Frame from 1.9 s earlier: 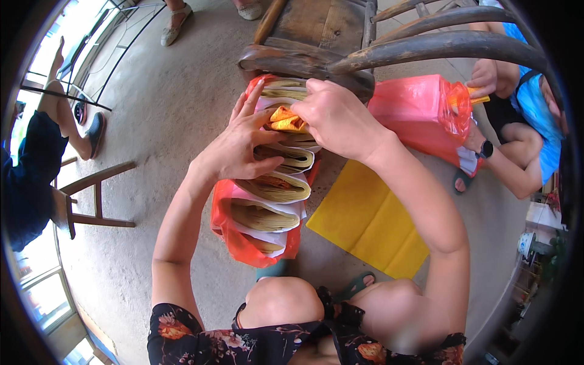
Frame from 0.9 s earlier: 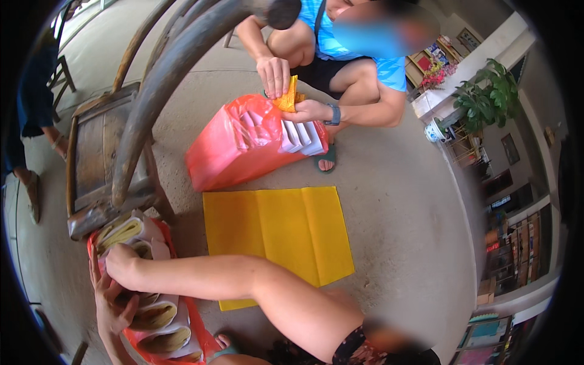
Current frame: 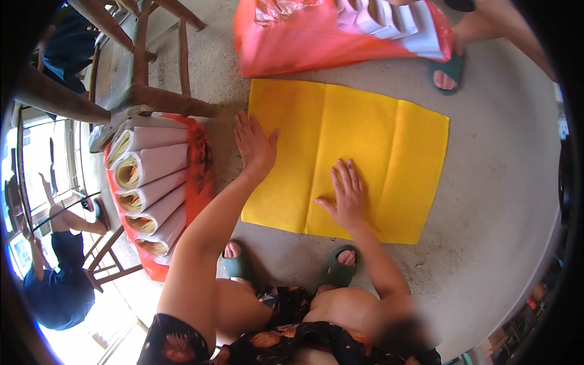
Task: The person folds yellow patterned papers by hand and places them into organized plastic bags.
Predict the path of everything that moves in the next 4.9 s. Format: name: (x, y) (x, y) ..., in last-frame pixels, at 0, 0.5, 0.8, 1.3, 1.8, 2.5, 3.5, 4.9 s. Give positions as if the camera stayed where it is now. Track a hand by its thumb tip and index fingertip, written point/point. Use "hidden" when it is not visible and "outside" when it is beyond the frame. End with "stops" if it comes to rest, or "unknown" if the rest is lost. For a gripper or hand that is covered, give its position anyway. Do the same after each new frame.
yellow patterned paper: (342, 160) (341, 155) (336, 156) (332, 152) (331, 156) (339, 164) (336, 158) (310, 136)
left hand: (278, 136)/(260, 119) (282, 153)/(279, 140) (288, 178)/(289, 170) (270, 178)/(252, 162) (330, 177)/(326, 167) (325, 165)/(305, 167) (284, 177)/(275, 157) (266, 148)/(278, 149)
right hand: (320, 199)/(335, 170) (299, 186)/(301, 163) (300, 176)/(302, 152) (315, 169)/(310, 152) (343, 164)/(343, 148) (370, 180)/(373, 174) (382, 182)/(397, 168) (336, 149)/(343, 161)

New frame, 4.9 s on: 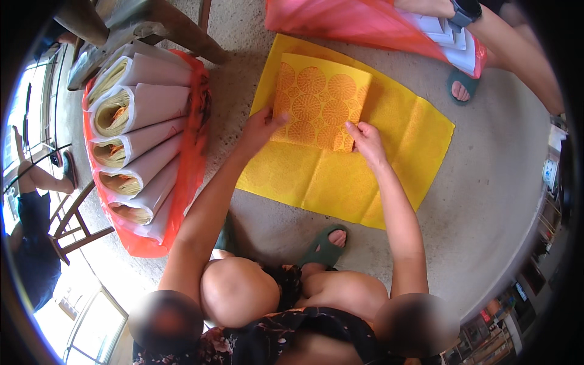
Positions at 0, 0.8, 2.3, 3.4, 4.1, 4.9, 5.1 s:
red plastic bag of six paper bundles: (146, 148) (146, 148) (146, 148) (146, 148) (152, 149) (156, 156) (156, 156)
yellow patterned paper: (319, 105) (326, 104) (327, 128) (120, 129) (86, 67) (73, 83) (73, 88)
left hand: (278, 107)/(287, 111) (305, 145)/(314, 125) (345, 118)/(344, 129) (110, 149)/(102, 129) (124, 102)/(103, 92) (128, 122)/(117, 103) (129, 129)/(122, 102)
right hand: (349, 124)/(352, 138) (343, 148)/(340, 131) (370, 136)/(344, 114) (126, 122)/(143, 94) (98, 61)/(99, 24) (90, 69)/(82, 51) (87, 76)/(81, 59)

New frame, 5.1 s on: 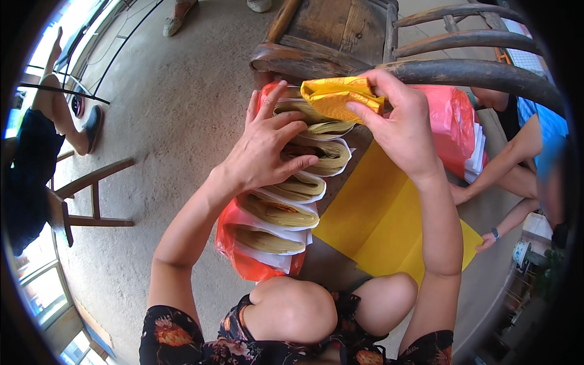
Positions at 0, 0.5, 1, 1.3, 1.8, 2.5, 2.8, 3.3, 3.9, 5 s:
yellow patterned paper: (339, 99) (295, 110) (312, 125) (310, 140) (306, 166) stops
yellow patterned paper: hidden hidden (435, 236) (435, 236) (435, 236) (435, 236) (422, 233) (354, 234) (367, 225) (367, 228)
left hand: (311, 160)/(303, 129) (305, 173)/(306, 140) (306, 175)/(308, 140) (298, 164)/(300, 137) (394, 228)/(395, 223) (363, 193)/(353, 169) (419, 236)/(415, 228) (338, 217)/(337, 212) (343, 223)/(338, 226) (337, 252)/(359, 243)
right hand: (352, 103)/(360, 86) (309, 124)/(308, 121) (322, 122)/(324, 122) (304, 125)/(307, 124) (368, 242)/(369, 240) (369, 268)/(372, 266) (440, 270)/(457, 266) (368, 255)/(369, 245) (375, 249)/(369, 247) (357, 257)/(361, 246)

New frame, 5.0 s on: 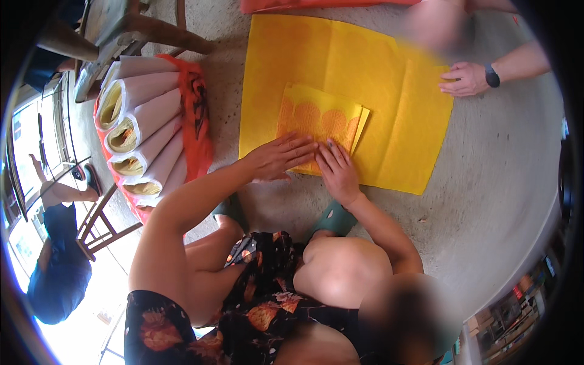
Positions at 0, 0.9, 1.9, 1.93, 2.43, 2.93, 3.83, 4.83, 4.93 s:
red plastic bag of six paper bundles: (153, 132) (153, 132) (153, 132) (153, 132) (153, 132) (153, 132) (153, 132) (165, 144) (164, 144)
yellow patterned paper: (321, 128) (322, 120) (280, 87) (272, 87) (150, 129) (142, 45) (162, 48) (121, 56) (114, 66)
left hand: (290, 172)/(311, 152) (297, 145)/(314, 131) (250, 86)/(261, 62) (233, 94)/(245, 65) (111, 165)/(101, 148) (101, 120)/(94, 119) (100, 112)/(92, 113) (120, 111)/(116, 95) (119, 115)/(116, 95)
right hand: (322, 169)/(319, 154) (339, 136)/(346, 127) (274, 87)/(268, 79) (260, 89)/(254, 82) (86, 94)/(106, 103) (109, 77)/(92, 59) (135, 57)/(115, 55) (92, 69)/(73, 72) (86, 77)/(70, 80)

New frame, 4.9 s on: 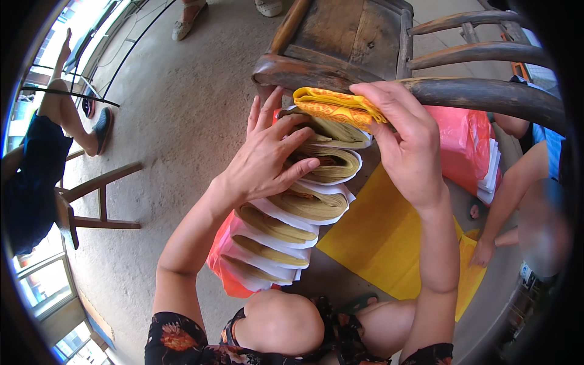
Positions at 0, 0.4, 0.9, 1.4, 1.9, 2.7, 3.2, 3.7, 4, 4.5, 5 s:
red plastic bag of six paper bundles: (285, 201) (286, 200) (288, 201) (288, 201) (277, 197) (273, 201) (178, 191) (200, 132) (193, 142) (180, 132) (180, 132)
red plastic bag of many paper bundles: (464, 151) (464, 151) (464, 151) (464, 151) (464, 151) (464, 151) (464, 151) (464, 151) (464, 151) (448, 149) (451, 147)
yellow patterned paper: (308, 196) (308, 196) (308, 196) (308, 196) (294, 193) (297, 198) (187, 179) (194, 120) (186, 121) hidden hidden
yellow patterned paper: (309, 169) (309, 169) (309, 169) (309, 169) (313, 164) (299, 163) (183, 139) (211, 95) (203, 96) hidden hidden
yellow patterned paper: (339, 106) (325, 126) (312, 129) (324, 125) (317, 125) (303, 120) (194, 100) (230, 77) (220, 78) hidden hidden
left hand: (317, 163)/(310, 130) (313, 178)/(309, 140) (316, 181)/(311, 141) (196, 239)/(224, 243) (237, 285)/(250, 262) (207, 270)/(223, 279) (108, 261)/(108, 248) (151, 159)/(154, 148) (149, 174)/(140, 180) (453, 177)/(473, 177) (470, 134)/(468, 132)
right hand: (371, 115)/(364, 90) (355, 125)/(342, 107) (316, 136)/(319, 130) (381, 138)/(374, 157) (337, 142)/(339, 145) (333, 126)/(329, 122) (241, 109)/(238, 102) (266, 110)/(265, 102) (474, 142)/(468, 139) (494, 154)/(503, 165) (486, 183)/(484, 184)

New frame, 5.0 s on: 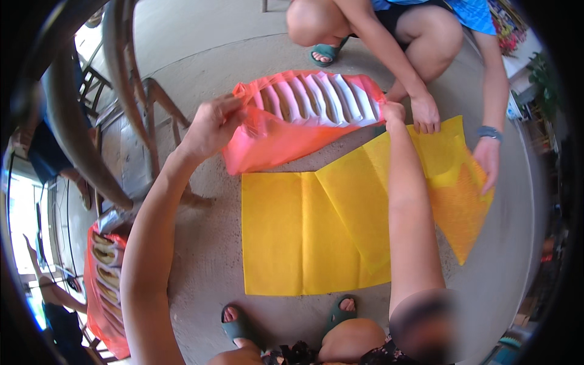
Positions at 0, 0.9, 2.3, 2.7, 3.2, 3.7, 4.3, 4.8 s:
red plastic bag of many paper bundles: (301, 119) (207, 314) (197, 263) (201, 268) (199, 281) (195, 282) (192, 286) (192, 286)
yellow patterned paper: (461, 205) (461, 205) (461, 205) (461, 205) (461, 205) (461, 205) (338, 264) (337, 270)
right hand: (379, 102)/(380, 105) (137, 118)/(132, 129) (185, 168)/(176, 174) (194, 172)/(191, 179) (173, 211)/(182, 217) (191, 203)/(188, 209) (353, 240)/(362, 235) (362, 257)/(363, 254)

